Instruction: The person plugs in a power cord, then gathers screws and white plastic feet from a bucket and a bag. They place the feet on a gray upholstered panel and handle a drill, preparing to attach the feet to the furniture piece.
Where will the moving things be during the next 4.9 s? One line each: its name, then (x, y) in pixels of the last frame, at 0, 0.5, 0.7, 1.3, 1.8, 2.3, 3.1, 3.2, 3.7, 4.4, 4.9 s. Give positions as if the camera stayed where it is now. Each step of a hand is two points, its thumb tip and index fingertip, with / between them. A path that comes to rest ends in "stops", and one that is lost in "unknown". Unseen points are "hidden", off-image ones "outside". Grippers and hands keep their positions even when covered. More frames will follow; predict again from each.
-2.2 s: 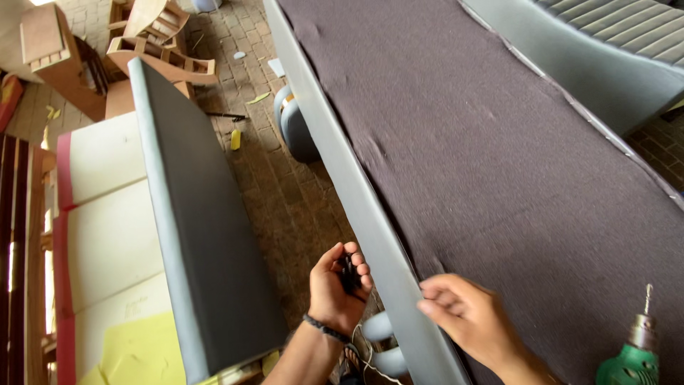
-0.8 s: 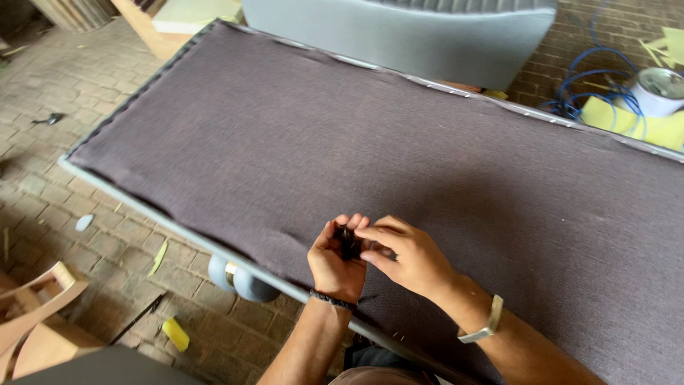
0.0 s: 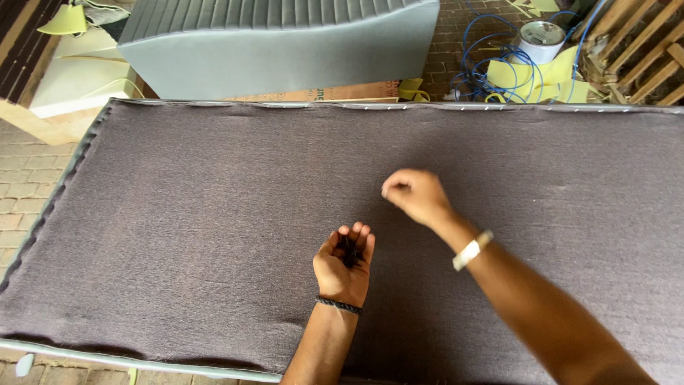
handful of black screws: (349, 250) (332, 260) (326, 268) (326, 304) (343, 282) (293, 285) outside outside (73, 251) (74, 252) (125, 265)
black screw: (386, 196) (394, 151) stops
black screw: hidden hidden hidden hidden hidden hidden hidden hidden (25, 239) (126, 128) (105, 130)
left hand: (332, 237)/(346, 231) (316, 241)/(325, 241) (313, 247)/(321, 249) (313, 280)/(320, 284) (322, 262)/(338, 258) (279, 273)/(285, 265) outside outside (54, 239)/(65, 221) (59, 241)/(73, 228) (120, 243)/(128, 239)
right hand: (385, 192)/(384, 190) (411, 226)/(409, 211) (426, 337)/(418, 313) (400, 346)/(398, 336) (352, 302)/(349, 278) (296, 294)/(302, 287) (23, 294)/(26, 290) (5, 283)/outside (39, 234)/(39, 233) (132, 122)/(130, 121) (82, 258)/(80, 240)

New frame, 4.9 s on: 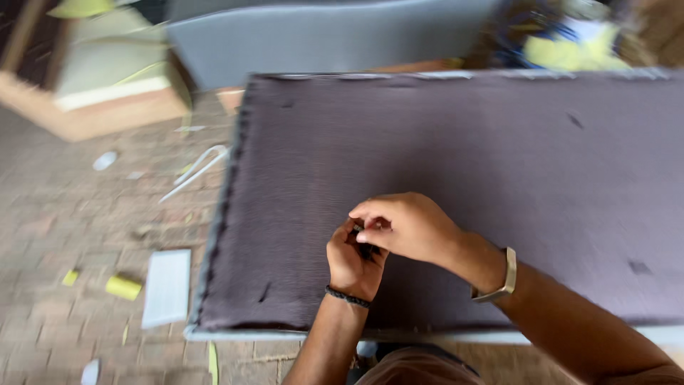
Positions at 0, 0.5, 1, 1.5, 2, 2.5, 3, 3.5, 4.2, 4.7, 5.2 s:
handful of black screws: (364, 244) (517, 279) outside outside outside outside outside hidden hidden hidden hidden
black screw: hidden (654, 384) outside outside hidden hidden hidden hidden hidden hidden hidden
left hand: (349, 222)/(368, 217) (515, 246)/(530, 261) outside outside outside outside outside outside outside outside outside
right hand: (362, 236)/(354, 217) outside outside outside outside outside outside outside outside outside outside

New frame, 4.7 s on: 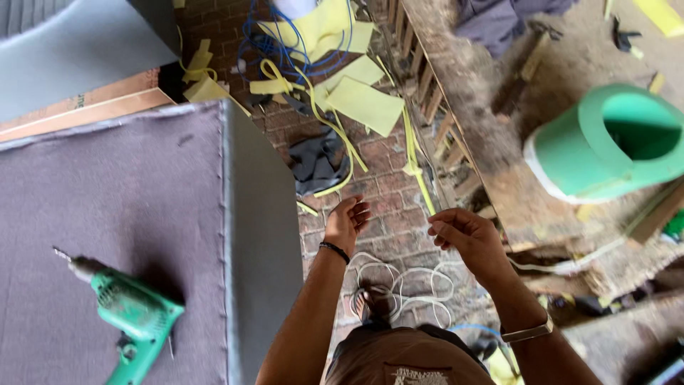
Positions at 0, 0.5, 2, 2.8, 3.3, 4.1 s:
left hand: (351, 200)/(361, 199) (311, 94)/(319, 93) outside outside outside outside
right hand: (439, 226)/(433, 222) (387, 93)/(383, 96) outside outside outside outside

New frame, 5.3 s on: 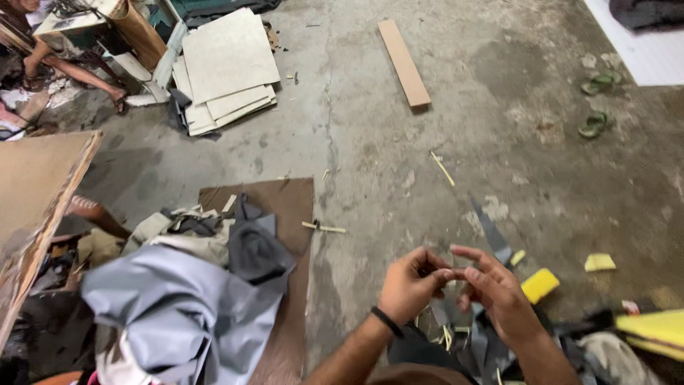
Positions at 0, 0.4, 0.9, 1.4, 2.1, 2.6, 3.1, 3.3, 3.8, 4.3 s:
left hand: (444, 268)/(441, 267) (347, 98)/(349, 95) outside outside outside outside outside outside outside outside
right hand: (470, 268)/(453, 250) (356, 79)/(349, 80) outside outside outside outside outside outside outside outside

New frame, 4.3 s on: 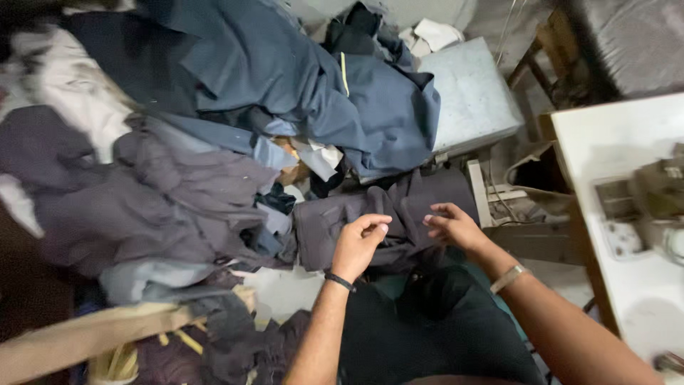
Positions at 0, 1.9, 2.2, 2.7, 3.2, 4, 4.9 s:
metal trunk lid: (470, 96) (405, 48) (414, 48) (486, 99) (475, 100) stops
blue and yellow plastic bag: hidden (363, 127) (383, 128) (434, 179) (407, 169) (391, 157) (388, 165)
blue-gray fabric: (310, 91) (271, 64) (280, 64) (367, 99) (358, 110) stops
left hand: (386, 227)/(390, 219) (359, 44)/(359, 36) (364, 51)/(367, 27) (393, 152)/(398, 128) (398, 173)/(395, 167) (392, 155)/(393, 152) (372, 161)/(376, 163)
right hand: (427, 217)/(430, 208) (353, 139)/(352, 143) (398, 122)/(398, 125) (470, 163)/(465, 168) (435, 152)/(432, 154) (393, 153)/(391, 155) (398, 167)/(401, 168)

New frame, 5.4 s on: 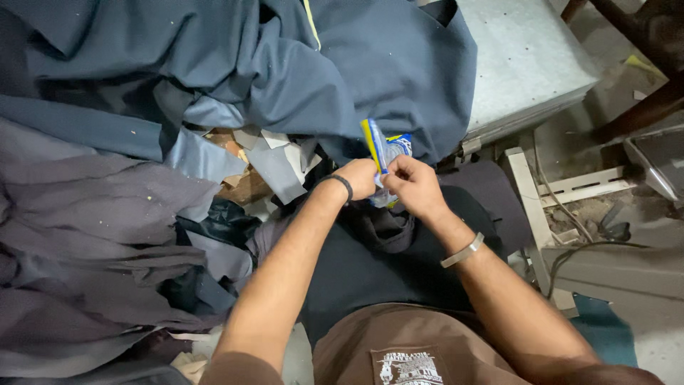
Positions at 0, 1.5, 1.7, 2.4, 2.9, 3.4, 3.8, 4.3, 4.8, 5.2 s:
blue and yellow plastic bag: (387, 166) outside hidden hidden hidden hidden hidden hidden hidden hidden
left hand: (373, 183)/(376, 177) outside unknown
right hand: (386, 178)/(391, 179) outside unknown

